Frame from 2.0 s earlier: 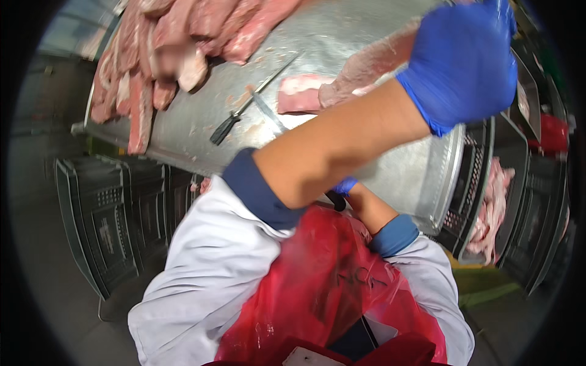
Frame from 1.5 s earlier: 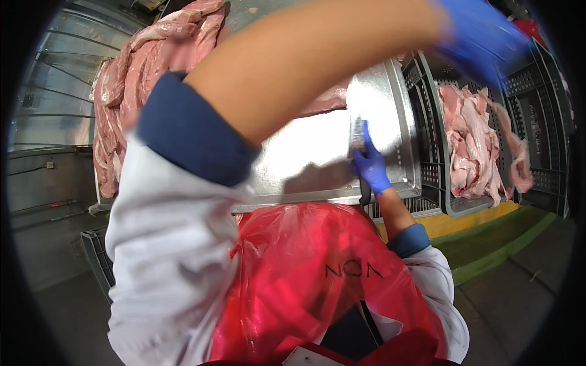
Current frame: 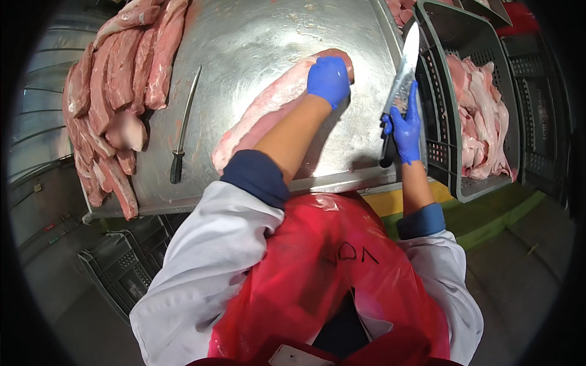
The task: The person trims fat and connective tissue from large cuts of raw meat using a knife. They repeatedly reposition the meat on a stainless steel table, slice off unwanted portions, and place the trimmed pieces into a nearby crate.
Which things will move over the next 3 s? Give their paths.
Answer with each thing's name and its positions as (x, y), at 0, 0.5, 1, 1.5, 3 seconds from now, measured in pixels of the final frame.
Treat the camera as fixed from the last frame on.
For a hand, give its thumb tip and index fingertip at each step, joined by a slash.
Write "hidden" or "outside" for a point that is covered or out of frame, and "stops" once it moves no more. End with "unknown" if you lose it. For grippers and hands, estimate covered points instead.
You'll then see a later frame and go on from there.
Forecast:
black-handled butcher knife: (399, 91) (339, 103) (332, 85) (332, 87) (313, 146)
long pink pork loin: (275, 108) (272, 102) (296, 98) (287, 107) (287, 107)
long strip of fatty trimming: hidden hidden hidden (311, 60) (275, 76)
left hand: (350, 79)/(337, 72) (334, 66)/(326, 69) (323, 52)/(320, 57) (315, 41)/(313, 45) (276, 9)/(278, 14)
right hand: (391, 111)/(413, 86) (340, 119)/(350, 88) (334, 103)/(337, 73) (336, 98)/(332, 69) (317, 147)/(310, 117)

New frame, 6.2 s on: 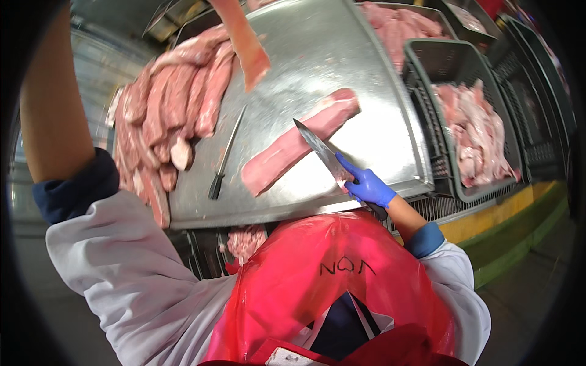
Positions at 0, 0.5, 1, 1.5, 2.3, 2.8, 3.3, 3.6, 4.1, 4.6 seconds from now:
black-handled butcher knife: (336, 167) (401, 183) (378, 140) (346, 93) (358, 126) (364, 173) (337, 108) (336, 128) (332, 120) (329, 153)
long pink pork loin: (298, 143) (298, 143) (309, 135) (311, 148) (312, 147) (314, 148) (317, 145) (316, 145) (314, 147) (303, 156)
right hand: (348, 184)/(340, 154) (402, 198)/(409, 168) (377, 155)/(385, 127) (355, 102)/(347, 79) (355, 130)/(358, 108) (364, 188)/(367, 155) (337, 118)/(342, 95) (335, 129)/(335, 108) (332, 127)/(331, 106) (332, 157)/(329, 131)

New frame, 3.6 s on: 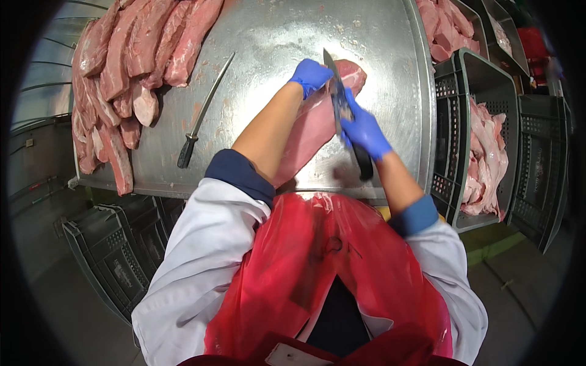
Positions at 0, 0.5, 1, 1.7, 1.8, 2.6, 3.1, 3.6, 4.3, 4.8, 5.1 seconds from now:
black-handled butcher knife: (342, 108) (338, 96) (329, 139) (313, 158) (311, 146) (278, 159) (247, 176) (372, 166) (338, 113) (353, 62) (362, 58)
long pink pork loin: (313, 124) (312, 128) (297, 138) (297, 138) (297, 138) (297, 138) (297, 138) (297, 138) (298, 129) (313, 117) (321, 115)
thin strip of meat trimming: hidden hidden (319, 83) (300, 101) (301, 110) (220, 160) (398, 136) (549, 135) hidden hidden hidden
left hand: (330, 75)/(326, 79) (335, 66)/(329, 70) (331, 61)/(330, 67) (320, 65)/(321, 72) (325, 75)/(324, 78) (200, 68)/(225, 89) unknown
right hand: (341, 110)/(345, 83) (337, 106)/(340, 78) (332, 145)/(333, 111) (317, 162)/(317, 127) (313, 149)/(315, 116) (283, 172)/(280, 138) (259, 187)/(243, 157) (374, 187)/(381, 154) (337, 127)/(345, 94) (350, 70)/(361, 43) (359, 68)/(370, 42)

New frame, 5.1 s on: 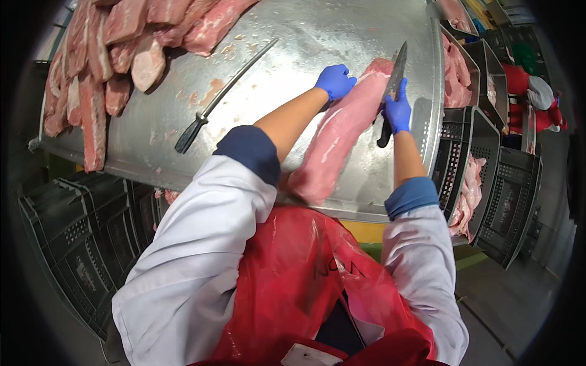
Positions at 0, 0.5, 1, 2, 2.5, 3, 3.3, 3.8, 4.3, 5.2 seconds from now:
black-handled butcher knife: (393, 90) (392, 94) (395, 112) (376, 109) (364, 159) (344, 136) (351, 142) (356, 139) (393, 177) (341, 190)
short strip of meat trimming: hidden hidden hidden hidden (380, 80) (324, 117) (168, 230) hidden hidden hidden
left hand: (355, 80)/(346, 74) (364, 80)/(357, 79) (371, 77)/(362, 81) (384, 76)/(377, 77) (396, 65)/(386, 66) (254, 107)/(250, 85) (150, 226)/(148, 229) (166, 168)/(153, 158) (325, 118)/(318, 106) (318, 121)/(317, 116)
right hand: (388, 98)/(404, 79) (388, 103)/(405, 86) (400, 125)/(395, 98) (377, 119)/(376, 91) (370, 172)/(365, 141) (351, 150)/(350, 117) (355, 153)/(352, 121) (359, 149)/(360, 118) (393, 195)/(402, 158) (344, 202)/(348, 168)

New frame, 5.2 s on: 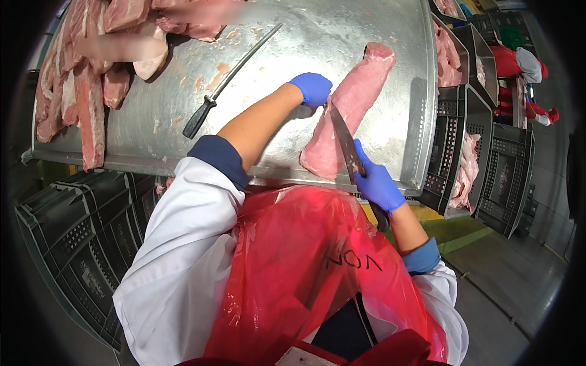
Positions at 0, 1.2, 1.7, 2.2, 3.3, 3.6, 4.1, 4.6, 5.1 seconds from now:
black-handled butcher knife: (353, 163) (350, 126) (368, 111) (366, 133) (403, 167) (403, 159) (407, 151) (362, 115) (362, 103)
long pink pork loin: (348, 110) (348, 110) (348, 110) (363, 107) (372, 87) (380, 96) (484, 46) hidden hidden
honing steel: (226, 80) (226, 80) (226, 80) (226, 80) (226, 80) (226, 80) (226, 80) (189, 116) (130, 106)
left hand: (324, 100)/(322, 95) (325, 120)/(316, 127) (189, 221)/(185, 225) (327, 129)/(311, 105) (367, 94)/(351, 59) (373, 87)/(365, 72) (455, 44)/(448, 16) (186, 136)/(185, 134) (112, 8)/(91, 14)
right hand: (357, 175)/(358, 142) (357, 136)/(351, 106) (374, 123)/(371, 95) (374, 144)/(367, 117) (402, 183)/(408, 163) (403, 176)/(408, 155) (409, 167)/(415, 145) (368, 128)/(369, 102) (363, 117)/(369, 95)

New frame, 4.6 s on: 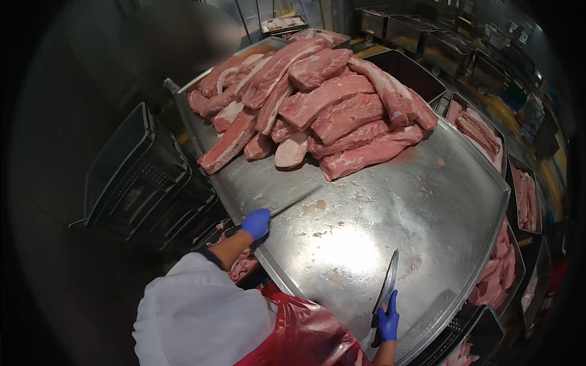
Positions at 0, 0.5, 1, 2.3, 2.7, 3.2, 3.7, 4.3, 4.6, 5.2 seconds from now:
black-handled butcher knife: (385, 297) (392, 289) (392, 292) (414, 316) (430, 292) (445, 248) (422, 258) (391, 281) (344, 324) (379, 362)
fat-capped pork loin: (320, 68) (320, 68) (332, 71) (408, 236) (405, 241) (412, 249) (410, 250) (405, 255) (402, 253) (383, 268)
honing steel: (279, 210) (254, 168) (254, 168) (254, 168) (254, 168) (254, 168) (254, 168) (254, 168) hidden hidden
left hand: (267, 220)/(267, 217) (290, 98)/(277, 85) (332, 81)/(327, 74) (412, 247)/(419, 215) (427, 236)/(433, 208) (431, 238)/(442, 224) (427, 239)/(438, 228) (421, 245)/(434, 235) (415, 256)/(430, 232) (403, 245)/(404, 234)
right hand: (382, 310)/(397, 291) (384, 300)/(402, 286) (383, 300)/(403, 292) (404, 323)/(424, 317) (424, 294)/(441, 288) (442, 249)/(458, 242) (422, 260)/(439, 250) (386, 287)/(407, 276) (335, 336)/(361, 323) outside/(391, 364)

